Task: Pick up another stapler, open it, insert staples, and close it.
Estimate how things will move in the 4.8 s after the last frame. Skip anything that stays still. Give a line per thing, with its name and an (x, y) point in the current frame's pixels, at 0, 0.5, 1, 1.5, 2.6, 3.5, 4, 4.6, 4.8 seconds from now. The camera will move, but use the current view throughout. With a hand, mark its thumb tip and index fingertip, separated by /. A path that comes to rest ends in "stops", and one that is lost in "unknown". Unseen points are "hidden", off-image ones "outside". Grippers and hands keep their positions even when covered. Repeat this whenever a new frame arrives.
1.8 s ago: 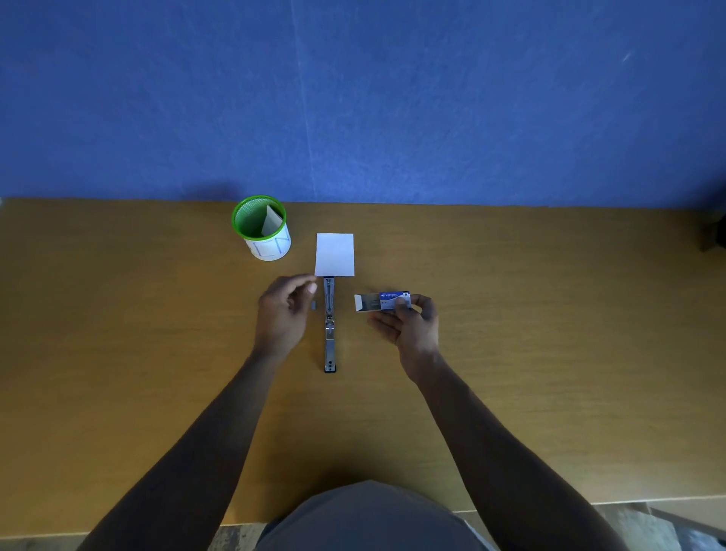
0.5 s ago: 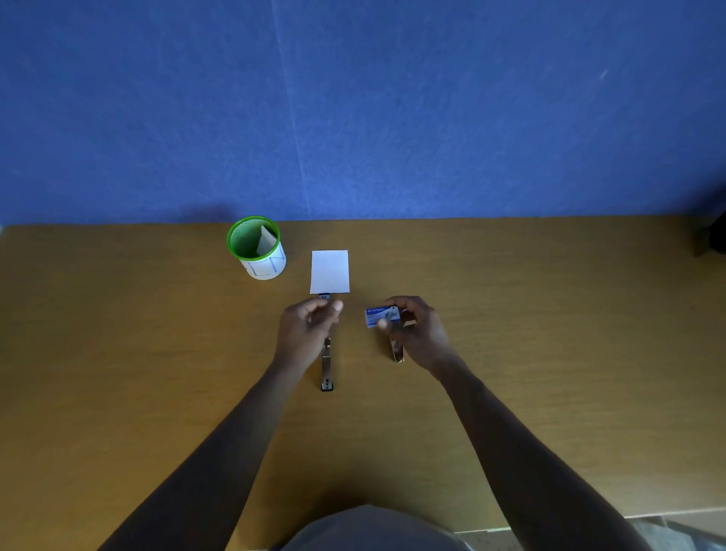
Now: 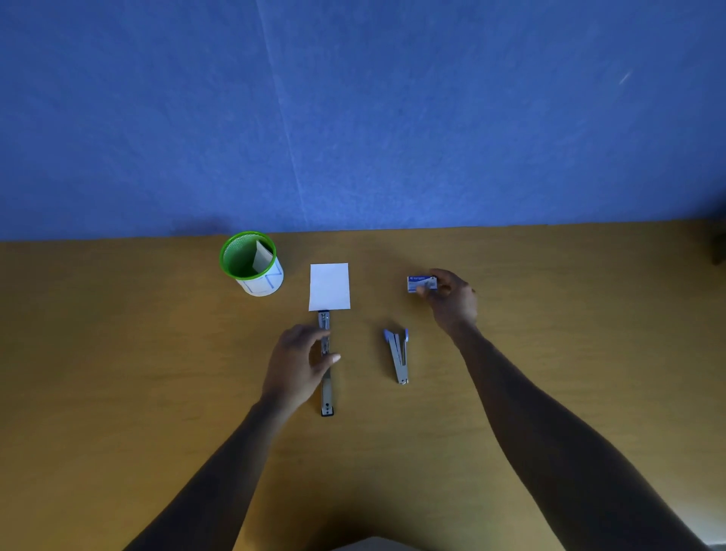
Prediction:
small blue staple box: (422, 284) (433, 266) stops
metal stapler with black tip: (326, 364) (326, 362) (330, 360) (345, 379) (349, 389) stops
strip of staples: hidden hidden hidden hidden (325, 347) (340, 359) hidden hidden hidden
left hand: (337, 356)/(327, 334) (332, 351)/(325, 349) (336, 354)/(333, 353) (328, 369)/(322, 352) (320, 348)/(323, 346) (332, 362)/(339, 362) (337, 364)/(346, 365) (341, 359)/(346, 351) (338, 360)/(344, 353)
right hand: (420, 284)/(430, 269) (435, 267)/(451, 248) (360, 315)/(358, 316) (343, 359)/(329, 362) (345, 369)/(332, 369) (342, 369)/(327, 377) stops

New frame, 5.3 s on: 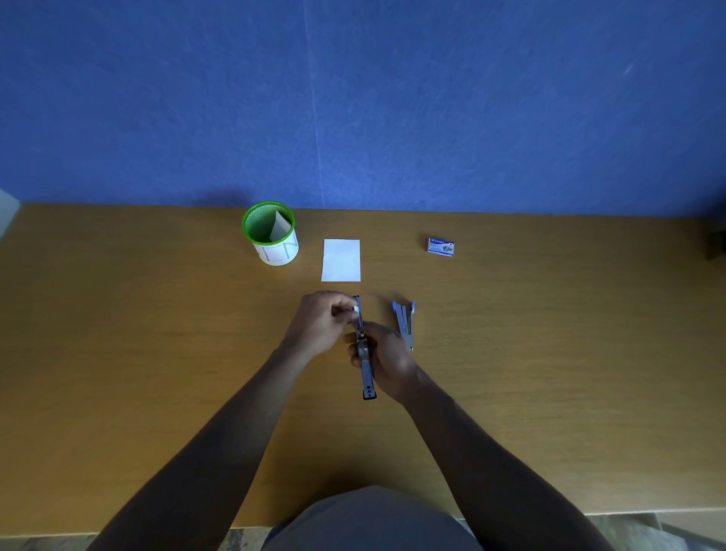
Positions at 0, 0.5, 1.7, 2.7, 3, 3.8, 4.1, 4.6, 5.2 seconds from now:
metal stapler with black tip: (363, 347) (363, 345) (365, 344) (370, 347) (368, 352) (359, 350) (344, 321) (354, 324) (352, 323)
left hand: (356, 312)/(355, 304) (358, 313)/(358, 305) (358, 314)/(350, 286) (369, 334)/(369, 331) (360, 326)/(364, 323) (355, 315)/(344, 302) (348, 315)/(339, 296) (349, 318)/(355, 308) (354, 307)/(355, 303)
right hand: (359, 327)/(343, 331) (360, 324)/(342, 327) (361, 325)/(344, 330) (367, 331)/(356, 340) (364, 330)/(351, 341) (357, 331)/(336, 332) (368, 310)/(337, 327) (351, 321)/(353, 327) (349, 320)/(346, 323)

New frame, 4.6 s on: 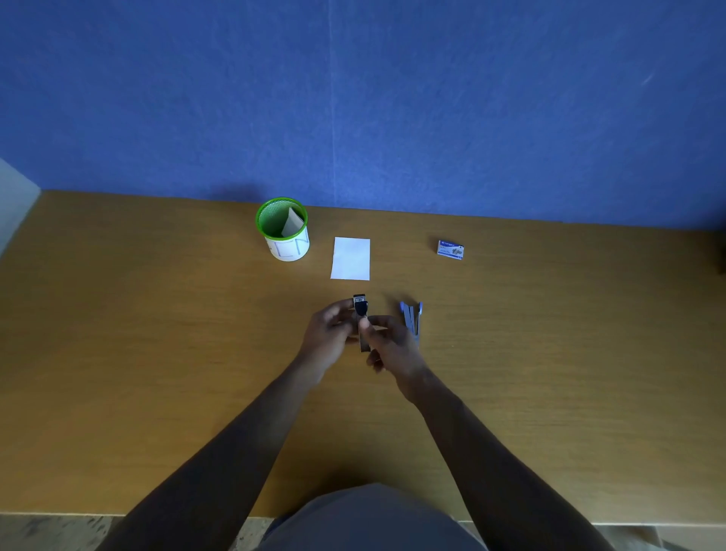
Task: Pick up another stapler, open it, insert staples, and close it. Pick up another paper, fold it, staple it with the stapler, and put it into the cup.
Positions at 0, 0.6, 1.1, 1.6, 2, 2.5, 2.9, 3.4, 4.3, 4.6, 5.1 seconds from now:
white paper sheet: (351, 258) (351, 258) (351, 258) (351, 258) (351, 258) (357, 255) (361, 260) (367, 265) (367, 292) (367, 294) (362, 298)
left hand: (358, 315)/(365, 306) (363, 304)/(365, 301) (359, 300)/(364, 315) (337, 288)/(335, 280) (350, 277)/(346, 245) (357, 276)/(354, 233) (362, 272)/(361, 257) (359, 260)/(359, 251) (359, 284)/(358, 281) (359, 278)/(357, 283) (350, 279)/(350, 284)
right hand: (360, 318)/(362, 324) (358, 317)/(355, 320) (355, 315)/(357, 322) (347, 309)/(368, 313) (337, 307)/(365, 313) (369, 279)/(375, 251) (359, 269)/(365, 251) (375, 265)/(376, 254) (386, 275)/(378, 281) (382, 277)/(377, 282) (385, 274)/(375, 292)

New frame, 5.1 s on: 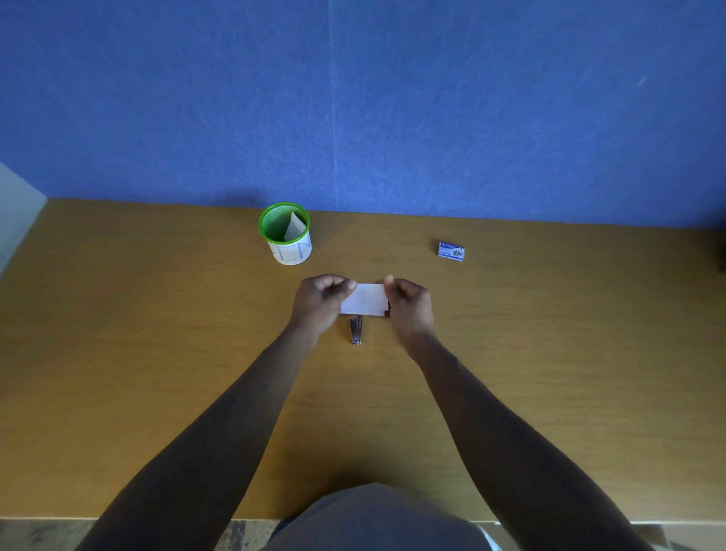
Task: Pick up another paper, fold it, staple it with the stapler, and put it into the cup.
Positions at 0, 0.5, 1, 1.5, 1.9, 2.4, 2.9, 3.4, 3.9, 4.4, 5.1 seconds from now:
metal stapler with black tip: (356, 324) (356, 320) (360, 312) (373, 313) (366, 317) (361, 316) (359, 320) (360, 317) (364, 315) (355, 313) (360, 325)
white paper sheet: (364, 300) (323, 293) (324, 291) (347, 287) (355, 297) (352, 295) (350, 301) (347, 293) (335, 281) (334, 282) (363, 303)
left hand: (353, 282)/(352, 286) (311, 289)/(310, 288) (314, 294)/(310, 288) (338, 289)/(335, 283) (347, 296)/(345, 291) (355, 286)/(353, 288) (357, 298)/(353, 296) (336, 287)/(341, 291) (323, 282)/(323, 283) (326, 286)/(327, 279) (345, 316)/(356, 295)
right hand: (387, 276)/(377, 294) (352, 299)/(370, 301) (354, 312)/(363, 308) (368, 304)/(362, 300) (357, 308)/(350, 312) (352, 307)/(345, 309) (349, 312)/(345, 314) (354, 308)/(346, 312) (358, 314)/(374, 311) (345, 309)/(369, 293) (384, 301)/(375, 293)

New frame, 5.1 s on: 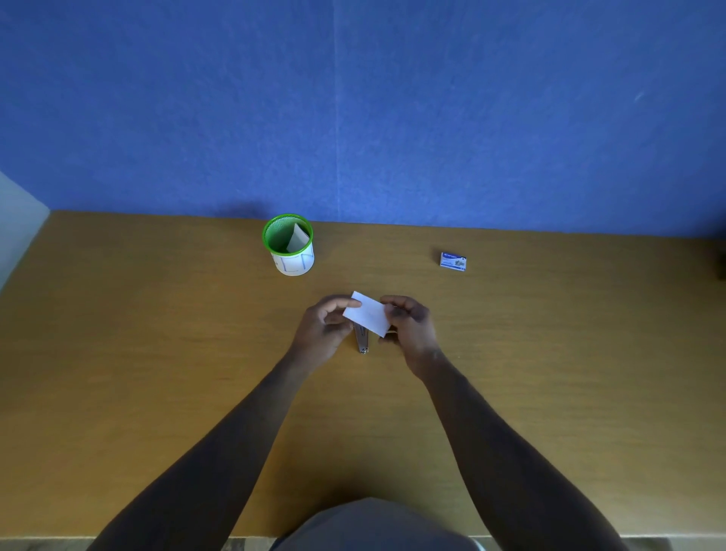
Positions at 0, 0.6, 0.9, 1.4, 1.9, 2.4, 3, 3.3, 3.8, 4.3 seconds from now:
white paper sheet: (368, 314) (364, 319) (366, 324) (359, 314) (357, 310) (361, 313) (335, 297) (325, 249) (294, 235) (290, 242)
left hand: (349, 327)/(360, 306) (353, 317)/(347, 307) (353, 316)/(349, 313) (345, 306)/(345, 303) (345, 305)/(345, 303) (350, 308)/(351, 305) (323, 293)/(314, 276) (300, 260)/(271, 225) (305, 247)/(279, 212) (301, 251)/(276, 214)
right hand: (388, 311)/(379, 304) (384, 301)/(370, 312) (389, 296)/(363, 316) (382, 312)/(367, 308) (382, 307)/(381, 291) (382, 310)/(383, 298) (348, 295)/(354, 288) (338, 246)/(351, 241) (300, 225)/(304, 218) (291, 224)/(296, 222)

